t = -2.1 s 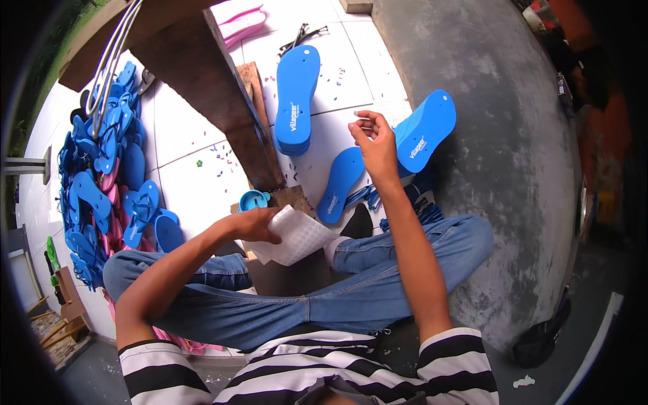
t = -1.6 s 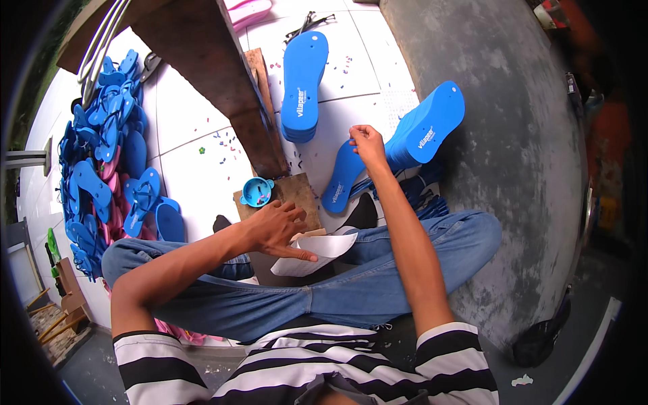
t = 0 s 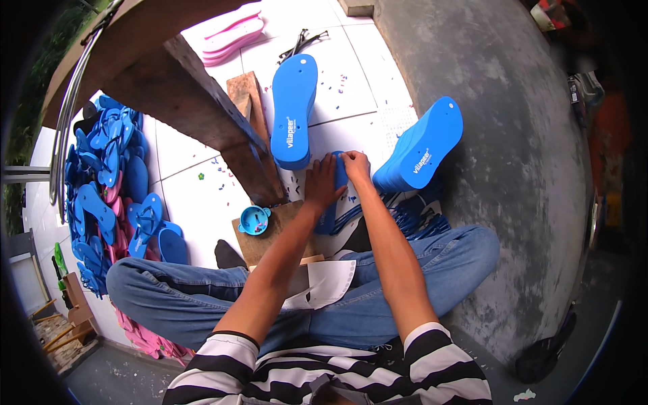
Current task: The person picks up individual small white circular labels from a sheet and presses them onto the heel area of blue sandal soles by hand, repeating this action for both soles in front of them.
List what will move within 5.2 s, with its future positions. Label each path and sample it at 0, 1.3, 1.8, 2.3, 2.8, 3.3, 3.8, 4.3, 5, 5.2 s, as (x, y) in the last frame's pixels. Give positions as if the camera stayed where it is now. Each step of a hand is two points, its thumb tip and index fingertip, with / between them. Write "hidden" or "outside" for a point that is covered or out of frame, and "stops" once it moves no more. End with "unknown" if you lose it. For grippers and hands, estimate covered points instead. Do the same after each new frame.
white label sheet: (322, 285) (322, 285) (322, 285) (322, 285) (322, 285) (322, 285) (322, 285) (328, 277) (315, 272) (310, 271)
single blue sandal sole: (333, 192) (333, 192) (333, 192) (333, 192) (340, 183) (345, 183) (335, 105) (291, 106) stops
small round white label: hidden hidden hidden hidden hidden (347, 139) (352, 46) (308, 57) stops
left hand: (343, 188)/(332, 155) (347, 189)/(329, 156) (347, 188)/(336, 159) (347, 188)/(338, 159) (344, 187)/(343, 153) (349, 173)/(335, 142) (330, 266)/(323, 251) (325, 314)/(307, 294) (309, 267)/(303, 241) (306, 256)/(302, 228)
right hand: (339, 153)/(342, 156) (342, 158)/(347, 153) (344, 158)/(350, 157) (344, 158)/(350, 156) (353, 149)/(359, 147) (348, 160)/(356, 162) (348, 82)/(361, 75) (286, 103)/(326, 81) (315, 133)/(326, 137) (336, 154)/(335, 165)

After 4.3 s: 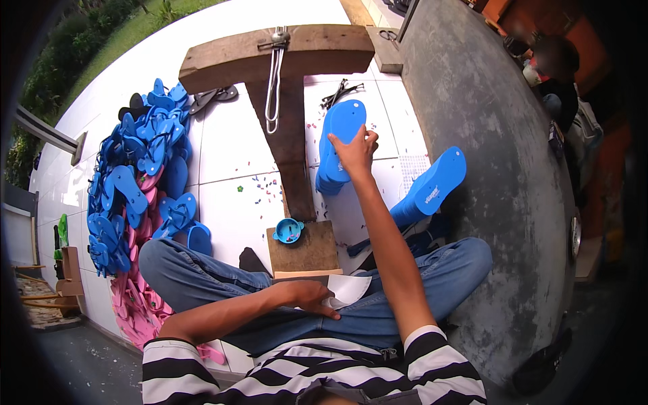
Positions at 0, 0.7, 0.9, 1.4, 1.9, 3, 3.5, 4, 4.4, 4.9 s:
white label sheet: (345, 290) (332, 286) (327, 286) (331, 263) stops
stack of blue sandal soles: (435, 184) (435, 184) (435, 184) (435, 184) (435, 183) (407, 165) (382, 158) (382, 153) stops
left hand: (341, 317)/(324, 303) (330, 279)/(327, 256) (327, 270)/(328, 245) (384, 197)/(377, 199) (404, 183)/(402, 191) (376, 181)/(382, 185) (344, 184)/(351, 181) (343, 185)/(354, 180) (340, 191)/(345, 190) (350, 241)/(347, 229)
right hand: (332, 138)/(365, 126) (352, 166)/(359, 171) (366, 187)/(363, 197) (393, 236)/(393, 244) (425, 207)/(423, 204) (399, 195)/(394, 189) (381, 186)/(377, 179) (382, 179)/(377, 172) (379, 176)/(372, 173) (354, 212)/(357, 219)

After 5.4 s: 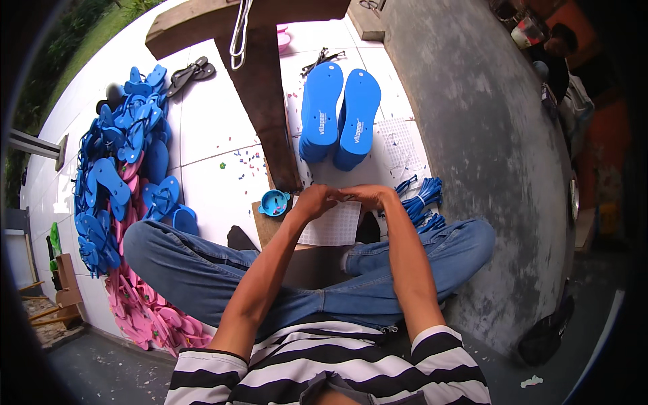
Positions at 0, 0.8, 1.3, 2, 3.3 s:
white label sheet: (329, 222) (405, 178) (411, 151) (403, 149) (394, 144)
single blue sandal sole: (322, 104) (322, 104) (322, 104) (322, 104) (318, 121)
left hand: (336, 206)/(339, 196) (345, 202)/(346, 187) (303, 232)/(299, 211) (259, 231)/(255, 208) (277, 159)/(272, 139)
right hand: (339, 194)/(335, 200) (432, 172)/(431, 168) (424, 145)/(433, 145) (389, 134)/(400, 129) (307, 173)/(340, 148)

